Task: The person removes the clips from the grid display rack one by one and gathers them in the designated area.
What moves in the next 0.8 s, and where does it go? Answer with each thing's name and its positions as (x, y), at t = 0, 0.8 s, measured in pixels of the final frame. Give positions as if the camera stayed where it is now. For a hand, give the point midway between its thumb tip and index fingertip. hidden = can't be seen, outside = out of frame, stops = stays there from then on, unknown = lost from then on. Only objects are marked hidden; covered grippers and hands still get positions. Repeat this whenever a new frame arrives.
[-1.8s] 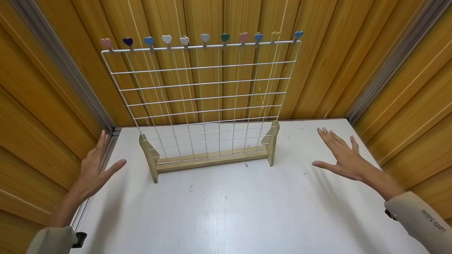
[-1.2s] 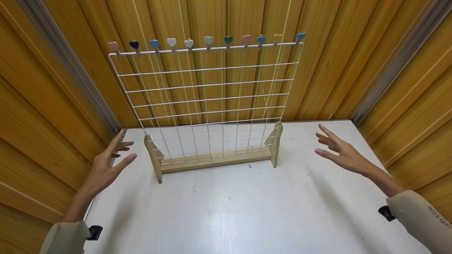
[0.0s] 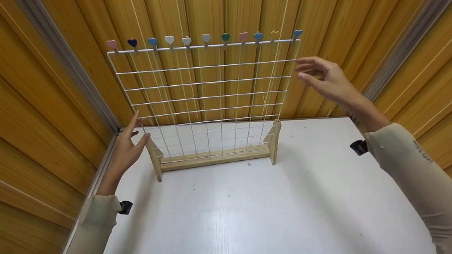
right hand: (301, 72) (304, 38)

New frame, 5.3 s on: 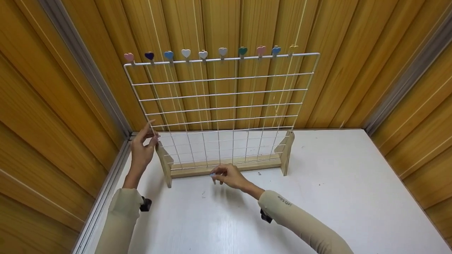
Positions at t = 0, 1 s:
light blue heart clip: (213, 177) (214, 187)
right hand: (215, 178) (216, 187)

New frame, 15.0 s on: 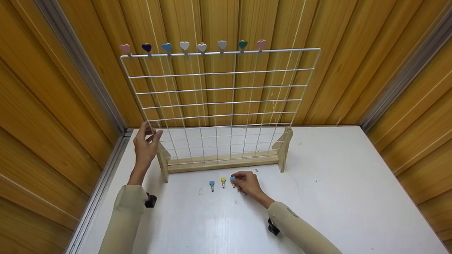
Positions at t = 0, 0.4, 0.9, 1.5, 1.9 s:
right hand: (235, 181) (236, 179) (236, 178) (243, 162) (247, 135)

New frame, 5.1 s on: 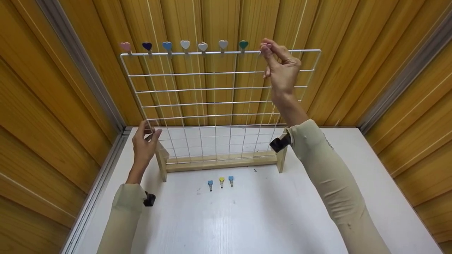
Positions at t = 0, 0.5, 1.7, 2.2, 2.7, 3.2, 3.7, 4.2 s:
pink heart clip: (265, 47) (267, 47) (268, 47) (269, 44) (277, 66) (266, 96) (254, 130) (245, 165)
right hand: (267, 46) (270, 46) (272, 46) (273, 42) (280, 65) (270, 97) (257, 131) (248, 166)

